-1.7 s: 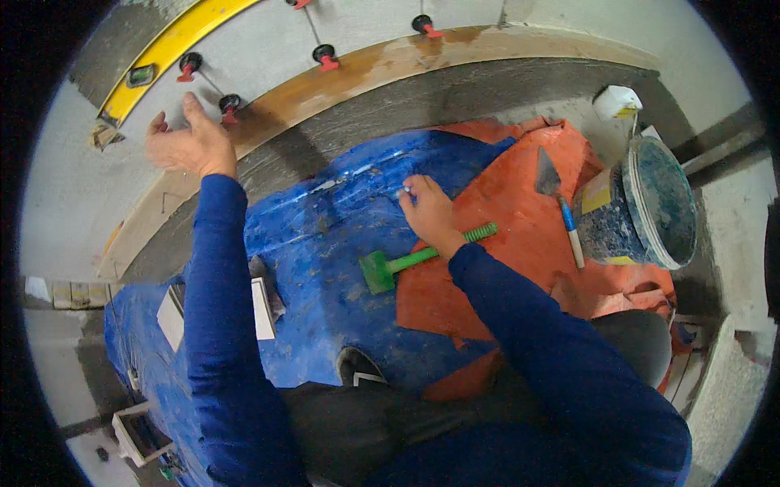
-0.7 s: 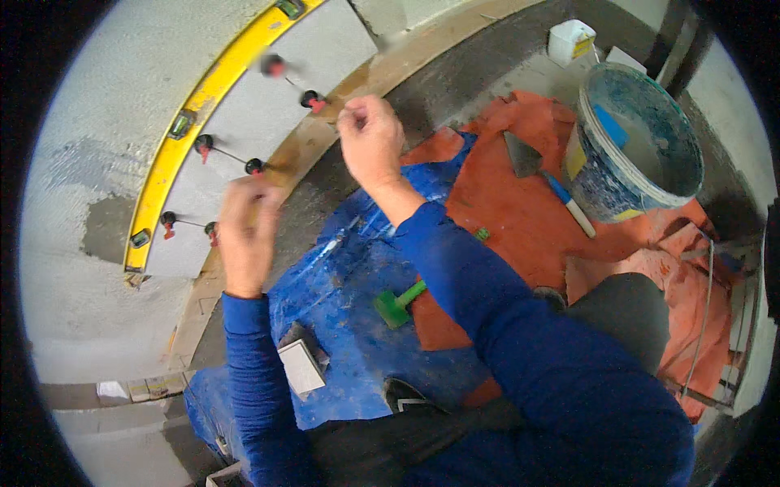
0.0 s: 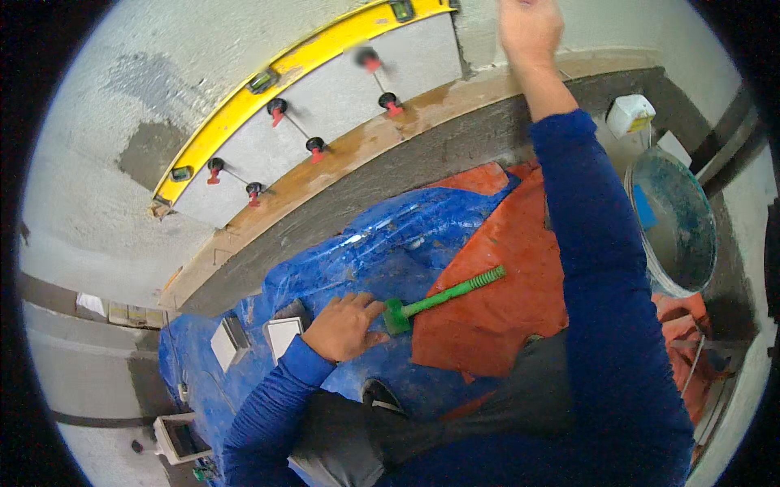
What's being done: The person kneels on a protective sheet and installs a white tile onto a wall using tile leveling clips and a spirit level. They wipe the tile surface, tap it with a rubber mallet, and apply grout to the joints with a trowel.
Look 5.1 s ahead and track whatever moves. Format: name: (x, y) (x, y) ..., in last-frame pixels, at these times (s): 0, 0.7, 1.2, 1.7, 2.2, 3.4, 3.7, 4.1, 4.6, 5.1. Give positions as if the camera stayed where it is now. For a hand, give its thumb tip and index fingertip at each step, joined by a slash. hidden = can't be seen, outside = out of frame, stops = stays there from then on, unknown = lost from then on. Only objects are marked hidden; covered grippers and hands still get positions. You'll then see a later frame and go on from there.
left hand: (381, 338)/(381, 310) (393, 336)/(398, 311) (375, 320)/(375, 296) (377, 322)/(371, 300) (373, 321)/(370, 298) (383, 316)/(381, 291) (384, 325)/(387, 297) (395, 337)/(405, 309) (388, 331)/(395, 307) (386, 326)/(392, 303)
right hand: outside outside (430, 50)/(452, 46) (375, 86)/(399, 71) (380, 85)/(395, 69) (414, 84)/(426, 74) (546, 68)/(556, 64) (660, 216)/(660, 209) (632, 219)/(633, 214) (640, 206)/(644, 198)

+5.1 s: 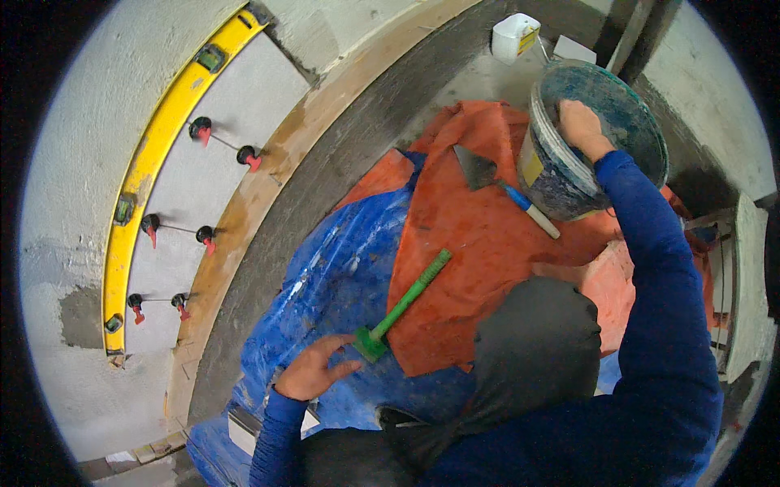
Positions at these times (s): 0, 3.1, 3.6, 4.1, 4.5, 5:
yellow spirit level: (130, 207) (130, 207) (130, 207) (130, 207) (140, 195) (77, 149)
trowel with blue and white handle: (513, 195) (395, 23) outside outside (387, 0) outside
right hand: (561, 125)/(561, 114) (385, 41)/(399, 57) (384, 14)/(399, 36) outside/(371, 24) outside/(375, 21) outside/(371, 9)

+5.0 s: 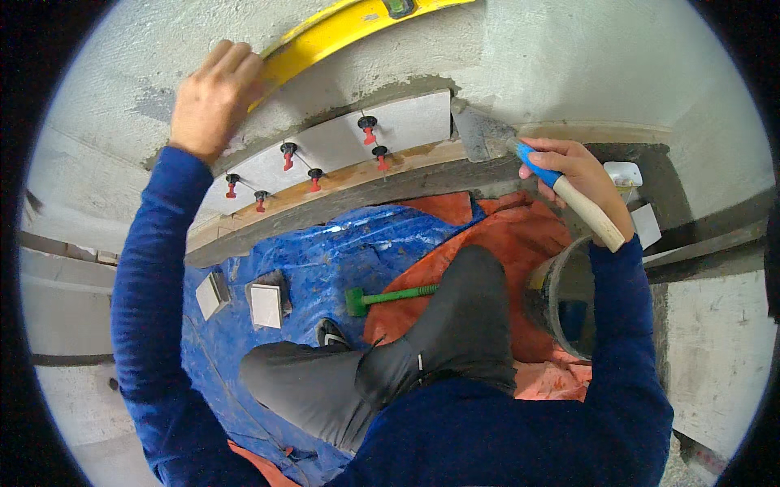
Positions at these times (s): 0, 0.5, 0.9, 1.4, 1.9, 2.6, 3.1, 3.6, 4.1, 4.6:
yellow spirit level: (274, 69) (125, 126) (121, 259) (153, 280) (163, 277) (167, 271) (163, 269) stops
trowel with blue and white handle: (529, 156) (533, 156) (488, 139) (456, 127) (451, 144) (461, 127) (470, 121) (475, 124) (461, 128) (449, 126)
left hand: (253, 83)/(251, 71) (102, 145)/(98, 132) (103, 269)/(97, 270) (167, 303)/(162, 303) (177, 300)/(173, 298) (180, 296)/(177, 295) (178, 291)/(174, 288) stops
right hand: (532, 152)/(520, 143) (541, 155)/(523, 143) (497, 173)/(485, 121) (472, 144)/(435, 107) (462, 155)/(425, 128) (485, 138)/(447, 111) (494, 134)/(454, 105) (495, 134)/(458, 106) (475, 139)/(446, 111) (466, 135)/(433, 111)

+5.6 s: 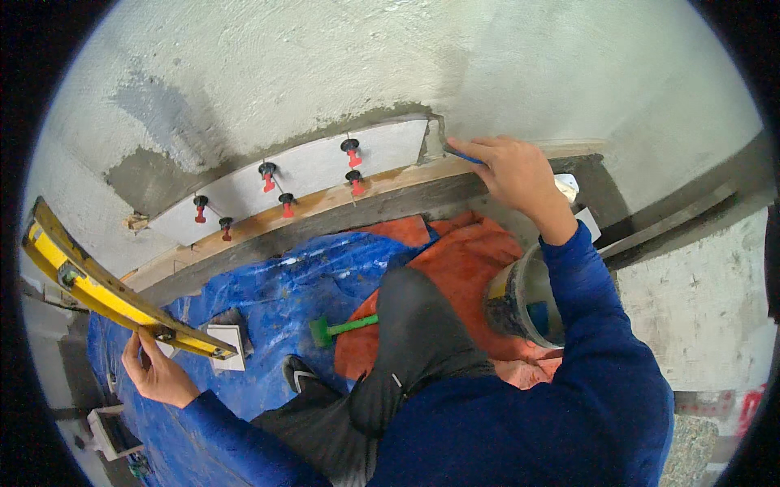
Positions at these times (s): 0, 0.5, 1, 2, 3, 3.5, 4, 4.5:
yellow spirit level: (119, 307) (122, 308) (122, 307) (124, 317) (136, 330) (139, 329) (141, 315) (140, 320)
trowel with blue and white handle: (463, 156) (477, 174) (461, 182) (496, 201) (483, 135) (506, 117) (415, 118) (365, 104)
left hand: (142, 333)/(136, 330) (141, 333)/(135, 327) (141, 330)/(135, 326) (127, 333)/(123, 331) (138, 344)/(134, 345) (143, 342)/(139, 341) (155, 340)/(154, 340) (156, 343)/(152, 342)
right hand: (477, 165)/(455, 141) (489, 185)/(473, 153) (467, 192)/(449, 161) (492, 212)/(490, 190) (480, 138)/(487, 137) (504, 124)/(497, 115) (422, 124)/(413, 106) (367, 124)/(365, 113)

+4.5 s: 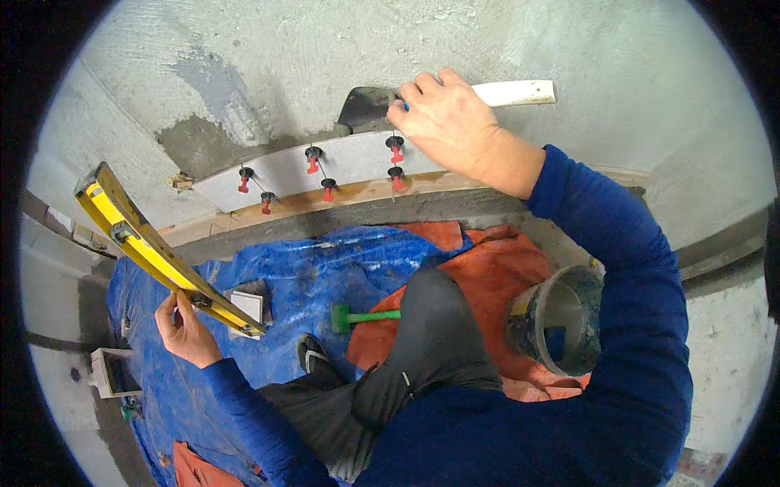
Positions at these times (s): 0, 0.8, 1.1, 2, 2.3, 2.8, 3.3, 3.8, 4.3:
yellow spirit level: (168, 270) (169, 262) (167, 261) (170, 258) (175, 255) stops
trowel with blue and white handle: (412, 105) (434, 115) (439, 113) (445, 114) (459, 116) (449, 118) (470, 117) (453, 120) (463, 124)
left hand: (179, 294)/(175, 293) (182, 291)/(177, 287) (181, 291)/(177, 287) (181, 289)/(179, 286) (184, 286)/(182, 285) stops
right hand: (412, 124)/(411, 113) (434, 132)/(424, 116) (439, 130)/(430, 117) (451, 131)/(431, 113) (460, 132)/(447, 117) (452, 135)/(439, 120) (475, 135)/(460, 120) (459, 135)/(438, 122) (469, 140)/(450, 123)

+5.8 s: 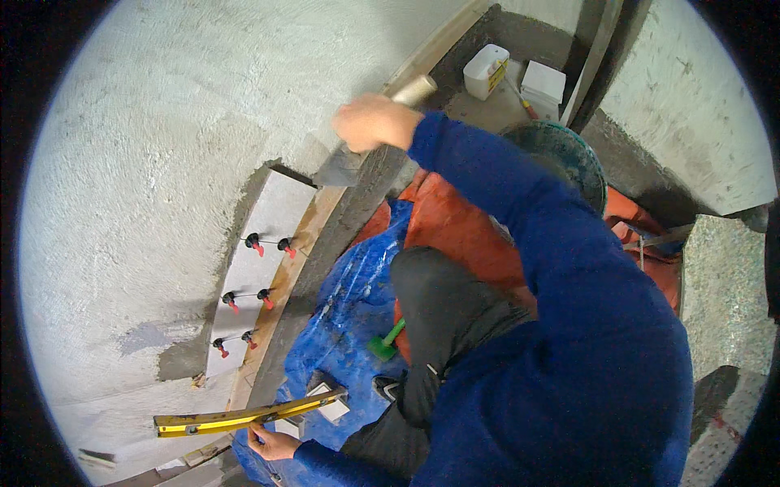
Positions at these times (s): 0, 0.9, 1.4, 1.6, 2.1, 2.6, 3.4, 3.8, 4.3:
trowel with blue and white handle: (360, 140) (266, 163) (259, 188) (240, 219) (220, 211) (239, 165) (224, 184) (263, 143) (287, 112)
left hand: (250, 426)/(249, 427) (261, 423)/(260, 424) (263, 431)/(261, 430) stops
right hand: (358, 141)/(357, 137) (272, 154)/(258, 159) (267, 182)/(249, 185) (247, 216)/(236, 217) (224, 222)/(224, 215) (247, 169)/(244, 169) (236, 188)/(227, 189) (272, 148)/(260, 154) (297, 119)/(283, 127)

